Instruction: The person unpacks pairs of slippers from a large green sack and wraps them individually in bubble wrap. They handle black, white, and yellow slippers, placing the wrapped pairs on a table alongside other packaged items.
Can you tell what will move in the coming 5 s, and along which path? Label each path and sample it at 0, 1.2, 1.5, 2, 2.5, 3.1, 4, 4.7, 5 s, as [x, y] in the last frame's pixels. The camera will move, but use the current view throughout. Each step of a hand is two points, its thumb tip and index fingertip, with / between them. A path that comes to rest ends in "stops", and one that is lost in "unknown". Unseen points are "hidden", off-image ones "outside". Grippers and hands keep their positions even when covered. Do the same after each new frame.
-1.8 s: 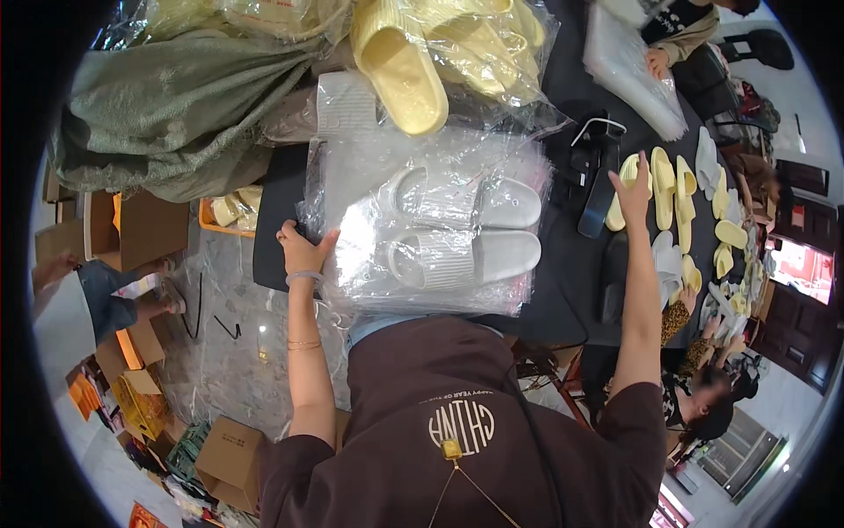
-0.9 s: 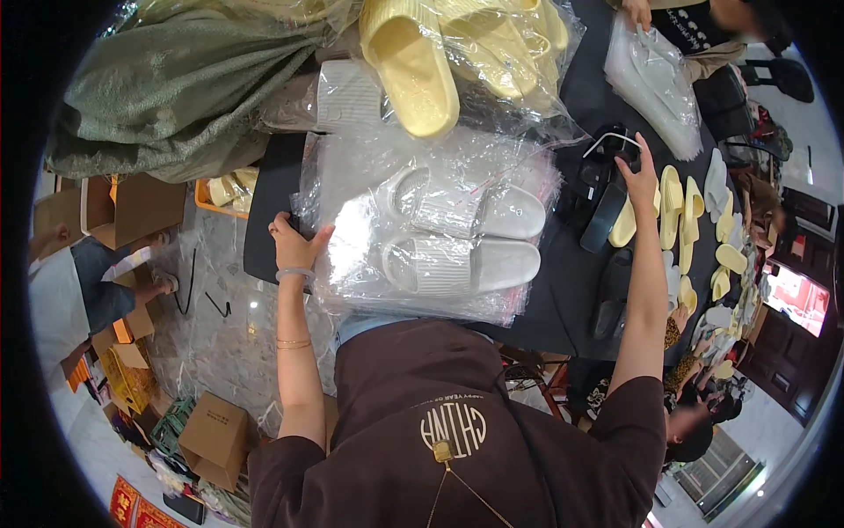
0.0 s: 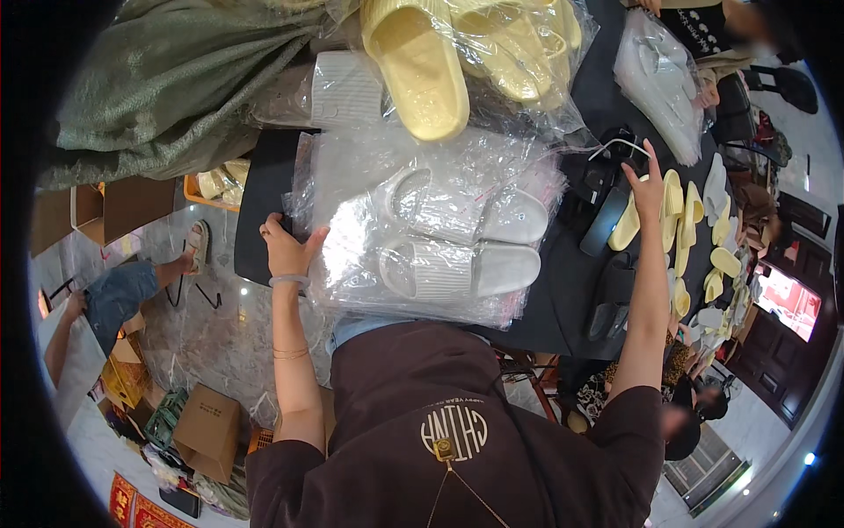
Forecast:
left hand: [324, 231]/[276, 215] [323, 228]/[275, 210] [322, 226]/[274, 208] [321, 223]/[275, 204] [317, 223]/[293, 215] [324, 237]/[295, 224] [302, 212]/[314, 210] [308, 164]/[311, 163] [295, 155]/[289, 149]
right hand: [626, 166]/[647, 142] [625, 164]/[646, 141] [624, 164]/[649, 143] [597, 267]/[598, 257] [524, 284]/[527, 272] [504, 281]/[522, 261] [510, 269]/[526, 254] [513, 270]/[529, 252] [512, 277]/[529, 259]

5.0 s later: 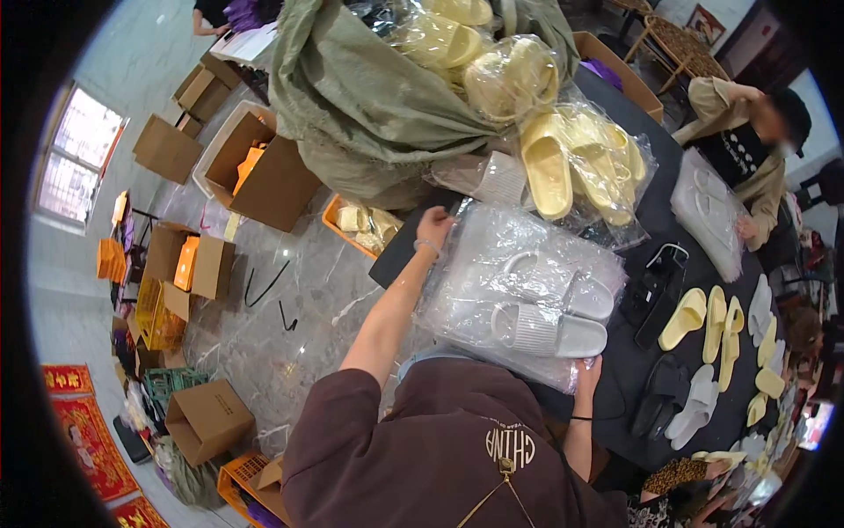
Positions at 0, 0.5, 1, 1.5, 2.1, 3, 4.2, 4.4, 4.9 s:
pair of white slippers: [557, 308] [554, 310] [560, 311] [560, 311] [558, 314] [582, 319] [598, 304] [490, 321] [491, 295]
clear plastic bag: [520, 288] [523, 290] [520, 293] [522, 289] [517, 287] [514, 287] [500, 282] [492, 273] [501, 271]
left hand: [447, 216]/[442, 212] [453, 264]/[451, 260] [458, 268]/[454, 265] [460, 273]/[458, 277] [462, 276]/[460, 279] [458, 267]/[452, 270] [473, 279]/[468, 282] [475, 285]/[468, 281] [464, 286]/[461, 275]
right hand: [577, 357]/[593, 348] [578, 360]/[592, 346] [598, 381]/[606, 377] [621, 354]/[621, 345] [559, 331]/[572, 306] [578, 319]/[583, 305] [611, 306]/[607, 291] [519, 313]/[514, 298] [504, 297]/[502, 294]

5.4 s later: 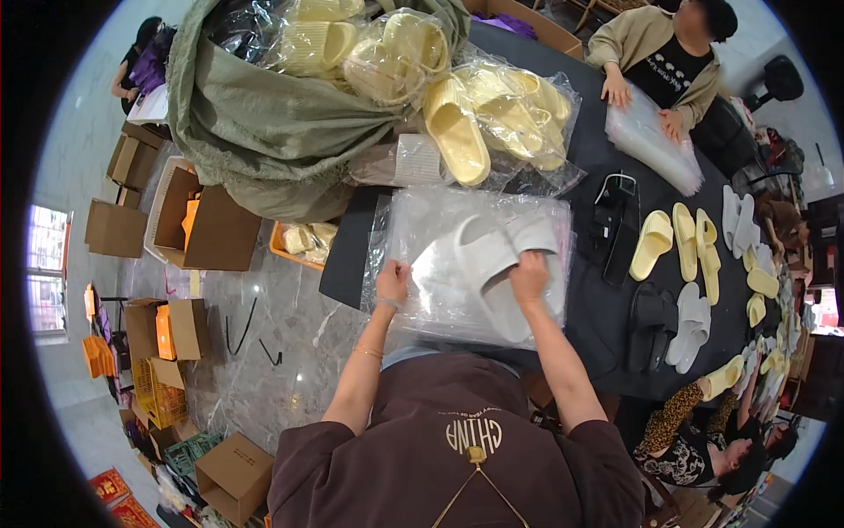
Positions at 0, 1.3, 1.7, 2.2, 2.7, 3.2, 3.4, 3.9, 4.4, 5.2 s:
pair of white slippers: [510, 267] [531, 262] [518, 267] [519, 269] [513, 269] [444, 262] [486, 259] [515, 257] [517, 257] [569, 287]
left hand: [405, 267]/[400, 269] [414, 271]/[393, 267] [390, 271]/[362, 263] [393, 266]/[364, 269] [395, 274]/[370, 272] [382, 267]/[370, 270] [389, 267]/[370, 270] [416, 291]/[400, 263] [435, 287]/[432, 262] [442, 290]/[444, 264]
right hand: [521, 266]/[522, 259] [540, 265]/[548, 256] [526, 269]/[533, 259] [528, 269]/[535, 257] [525, 270]/[527, 264] [450, 264]/[449, 257] [495, 263]/[497, 257] [520, 260]/[527, 252] [514, 259]/[523, 246] [552, 297]/[549, 271]

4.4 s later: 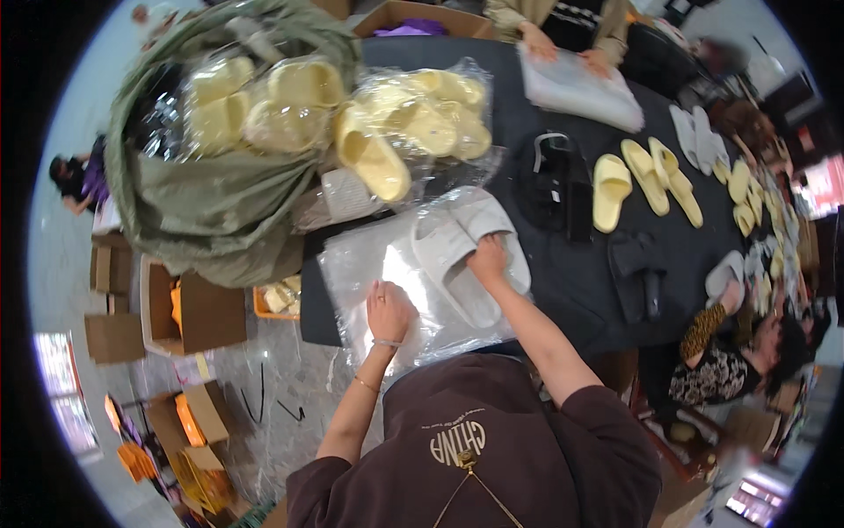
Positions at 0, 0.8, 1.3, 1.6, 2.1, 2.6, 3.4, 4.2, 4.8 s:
pair of white slippers: [471, 251] [505, 271] [621, 338] [615, 330] [611, 349] [642, 287] [636, 297] stops
pair of yellow slippers: [392, 143] [392, 143] [392, 143] [392, 143] [392, 143] [392, 143] [393, 150] [451, 240] [453, 270]
clear plastic bag: [404, 150] [404, 150] [404, 150] [404, 150] [404, 150] [404, 150] [399, 157] [413, 219] [422, 278]
right hand: [473, 252]/[478, 238] [495, 282]/[484, 258] [633, 337]/[634, 330] [617, 337]/[619, 331] [612, 351]/[613, 347] [655, 289]/[659, 285] [401, 195]/[421, 158] [460, 236]/[446, 218] [464, 283]/[450, 259]

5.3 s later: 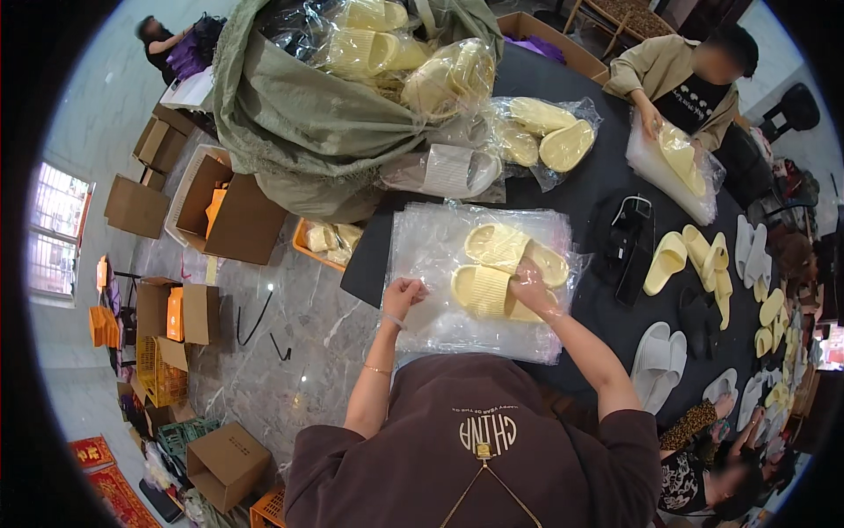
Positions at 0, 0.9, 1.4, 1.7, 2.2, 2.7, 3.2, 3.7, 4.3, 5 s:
pair of yellow slippers: [509, 272] [508, 282] [535, 282] [539, 285] [538, 286] [590, 271] [496, 269] [511, 272] [532, 270] [500, 279]
clear plastic bag: [483, 275] [476, 282] [478, 281] [478, 281] [479, 283] [480, 283] [479, 282] [476, 282] [465, 284] [465, 284]
left hand: [416, 284]/[418, 287] [413, 299]/[402, 292] [452, 285]/[427, 253] [413, 236]/[393, 230] [403, 226]/[400, 230] [393, 231]/[391, 230] [404, 240]/[401, 239] [397, 235]/[396, 238] [453, 337]/[442, 287] [435, 337]/[426, 280]
right hand: [511, 280]/[509, 265] [506, 288]/[504, 270] [535, 288]/[533, 274] [542, 290]/[540, 277] [541, 291]/[538, 278] [596, 276]/[588, 268] [515, 267]/[513, 254] [506, 274]/[514, 278] [531, 271]/[541, 276] [498, 284]/[508, 283]

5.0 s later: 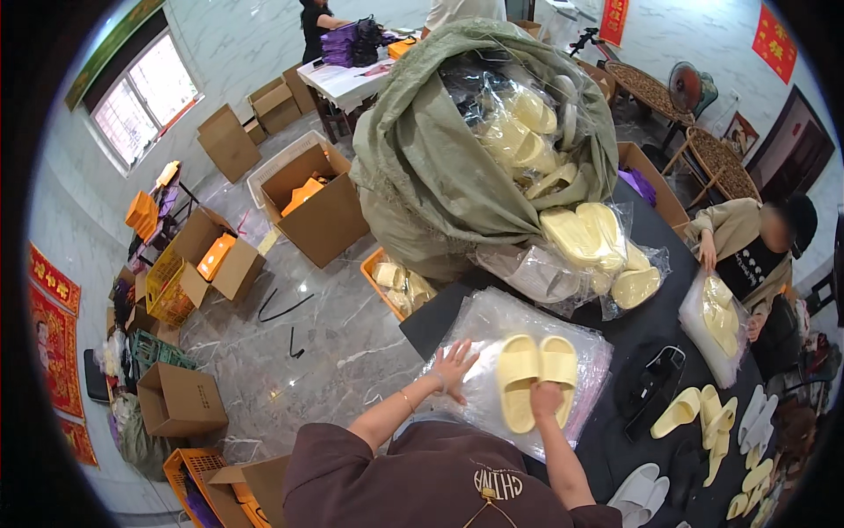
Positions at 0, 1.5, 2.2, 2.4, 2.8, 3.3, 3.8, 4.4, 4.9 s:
pair of yellow slippers: [537, 379] [574, 372] [585, 379] [586, 383] [585, 387] [580, 387] [547, 377] [517, 384] [571, 380]
left hand: [461, 404]/[476, 353] [480, 358]/[483, 313] [463, 374]/[436, 339] [461, 389]/[446, 344] [450, 375]/[438, 347] [460, 383]/[442, 353] [458, 378]/[430, 362] [463, 378]/[448, 372] [460, 379]/[443, 364]
right hand: [533, 383]/[541, 386] [577, 369]/[581, 382] [594, 374]/[593, 387] [596, 378]/[595, 391] [595, 382]/[593, 397] [592, 381]/[589, 397] [548, 384]/[555, 380] [520, 390]/[527, 388] [577, 380]/[584, 384]

